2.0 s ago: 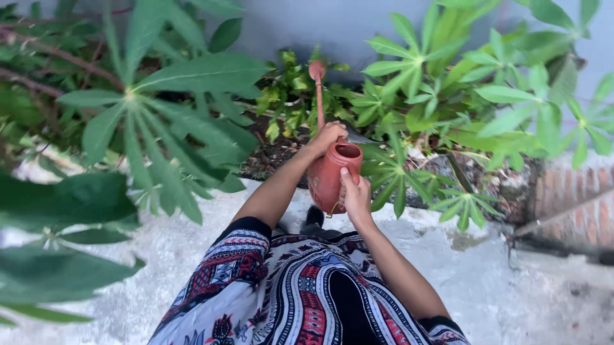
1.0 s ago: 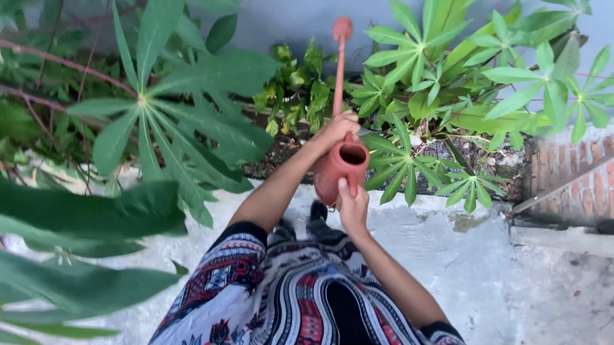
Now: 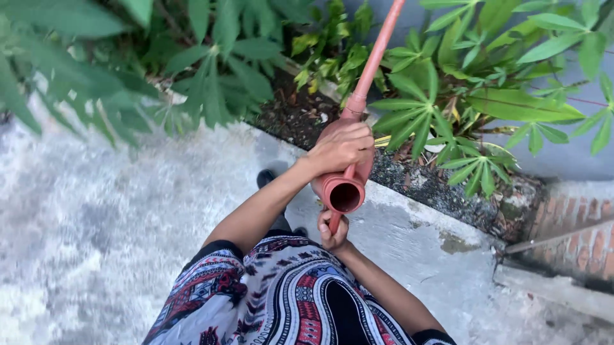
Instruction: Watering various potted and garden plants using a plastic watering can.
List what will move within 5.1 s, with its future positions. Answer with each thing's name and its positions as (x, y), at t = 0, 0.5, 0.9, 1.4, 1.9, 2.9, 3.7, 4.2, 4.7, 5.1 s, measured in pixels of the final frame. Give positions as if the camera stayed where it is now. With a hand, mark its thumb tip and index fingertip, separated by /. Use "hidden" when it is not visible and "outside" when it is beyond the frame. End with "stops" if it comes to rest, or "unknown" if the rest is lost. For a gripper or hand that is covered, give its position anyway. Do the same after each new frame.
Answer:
terracotta-colored plastic watering can: (343, 168) (290, 222) (159, 269) (16, 292) outside outside outside outside outside outside
left hand: (374, 157)/(361, 155) (312, 222)/(301, 216) (154, 270)/(153, 263) outside outside outside outside outside outside outside
right hand: (321, 222)/(321, 222) (273, 285)/(278, 280) (182, 330)/(193, 323) outside/(84, 336) outside outside outside outside outside outside

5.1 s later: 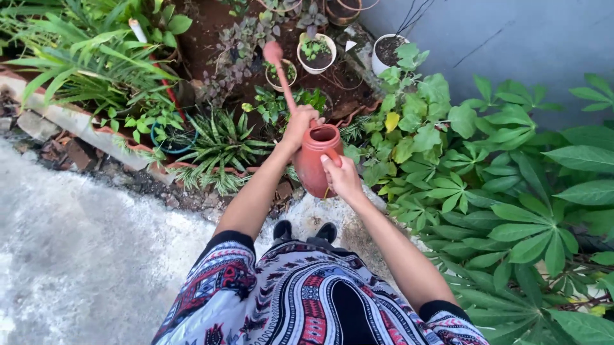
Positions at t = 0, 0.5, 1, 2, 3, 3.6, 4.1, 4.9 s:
terracotta-colored plastic watering can: (318, 157) (340, 184) (331, 195) (304, 247) (144, 244) (90, 219) (139, 232) (73, 220)
left hand: (322, 123)/(311, 126) (351, 154)/(345, 154) (340, 163)/(328, 162) (318, 217)/(311, 215) (161, 210)/(151, 212) (119, 189)/(110, 190) (177, 204)/(165, 202) (103, 185)/(88, 186)
right hand: (324, 157)/(327, 171) (348, 186)/(349, 201) (338, 203)/(339, 218) (307, 256)/(305, 271) (138, 252)/(141, 267) (77, 226)/(76, 243) (119, 249)/(114, 253) (49, 227)/(50, 243)

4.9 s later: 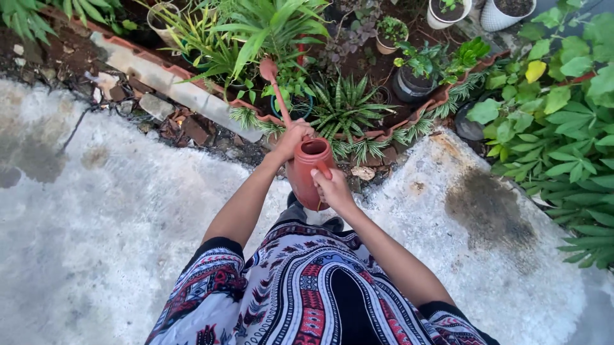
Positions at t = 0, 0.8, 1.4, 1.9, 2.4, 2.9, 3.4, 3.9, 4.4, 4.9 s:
terracotta-colored plastic watering can: (311, 170) (362, 179) (344, 182) (265, 163) (166, 98) (206, 138) (269, 169) (236, 160) (181, 116) (247, 164)
left hand: (315, 140)/(304, 142) (377, 145)/(369, 150) (354, 150)/(346, 150) (273, 136)/(259, 136) (179, 74)/(173, 77) (223, 118)/(216, 119) (298, 151)/(294, 152) (259, 138)/(253, 140) (194, 91)/(187, 94) (273, 141)/(264, 139)
right hand: (314, 171)/(317, 185) (362, 186)/(360, 193) (347, 190)/(347, 196) (269, 171)/(269, 177) (157, 107)/(158, 114) (198, 148)/(196, 155) (254, 177)/(250, 182) (228, 170)/(225, 175) (174, 122)/(175, 129) (240, 169)/(236, 174)

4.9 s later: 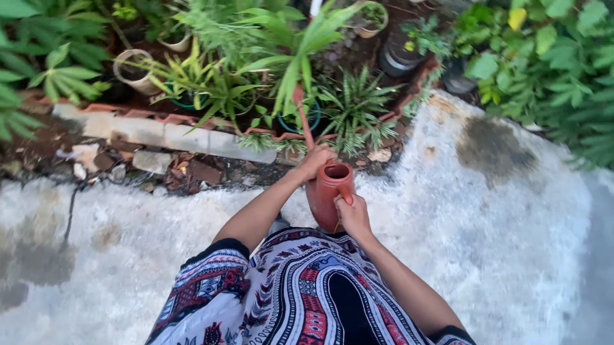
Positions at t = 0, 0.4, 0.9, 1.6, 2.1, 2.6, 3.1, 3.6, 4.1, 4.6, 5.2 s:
terracotta-colored plastic watering can: (330, 194) (362, 190) (288, 184) (316, 195) (363, 196) (284, 188) (282, 188) (362, 195) (330, 191) (252, 177) (340, 200)
left hand: (337, 162)/(327, 163) (375, 160)/(365, 161) (287, 152)/(283, 156) (318, 163)/(314, 167) (373, 165)/(366, 168) (278, 155)/(274, 161) (280, 156)/(276, 160) (376, 164)/(367, 166) (332, 158)/(326, 162) (245, 143)/(241, 150) (353, 167)/(344, 169)
right hand: (339, 203)/(337, 209) (368, 201)/(365, 205) (300, 196)/(299, 202) (327, 204)/(327, 212) (371, 206)/(368, 211) (294, 200)/(296, 208) (293, 199)/(294, 206) (368, 206)/(363, 212) (339, 202)/(339, 209) (262, 190)/(266, 197) (346, 207)/(344, 213)

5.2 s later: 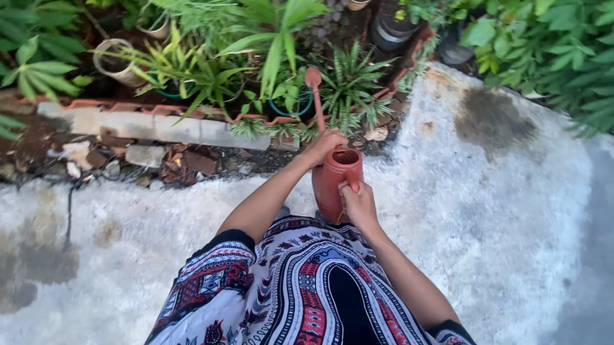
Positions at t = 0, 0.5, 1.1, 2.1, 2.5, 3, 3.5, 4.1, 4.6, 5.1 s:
terracotta-colored plastic watering can: (337, 182) (347, 180) (221, 157) (213, 74) (217, 81) (269, 84) (373, 104) (396, 133) (275, 161) (230, 163)
left hand: (348, 147)/(339, 150) (348, 145)/(343, 149) (213, 128)/(207, 134) (231, 14)/(223, 26) (232, 26)/(222, 38) (297, 27)/(287, 38) (399, 56)/(387, 67) (406, 93)/(400, 104) (274, 128)/(272, 135) (233, 129)/(227, 133)
right hand: (342, 188)/(341, 195) (358, 186)/(358, 191) (231, 164)/(236, 169) (213, 90)/(215, 101) (219, 94)/(220, 104) (275, 106)/(275, 120) (385, 123)/(383, 133) (404, 143)/(402, 149) (285, 171)/(287, 180) (237, 174)/(241, 183)

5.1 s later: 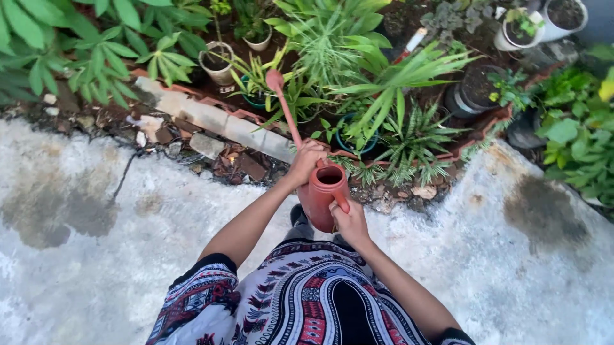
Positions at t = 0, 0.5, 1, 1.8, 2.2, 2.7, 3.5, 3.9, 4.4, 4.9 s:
terracotta-colored plastic watering can: (322, 195) (404, 231) (384, 221) (348, 205) (413, 230) (377, 214) (369, 223) (424, 237) (378, 220) (313, 190)
left hand: (332, 164)/(325, 165) (428, 206)/(416, 205) (397, 190)/(389, 193) (353, 175)/(349, 176) (430, 203)/(421, 203) (384, 183)/(378, 186) (379, 194)/(371, 194) (443, 210)/(433, 209) (384, 188)/(377, 190) (323, 164)/(314, 167)
right hand: (331, 209)/(332, 218) (412, 241)/(409, 247) (394, 233)/(393, 239) (359, 217)/(358, 226) (422, 242)/(418, 247) (387, 226)/(386, 232) (382, 233)/(380, 241) (434, 246)/(430, 253) (390, 231)/(389, 240) (318, 223)/(320, 230)

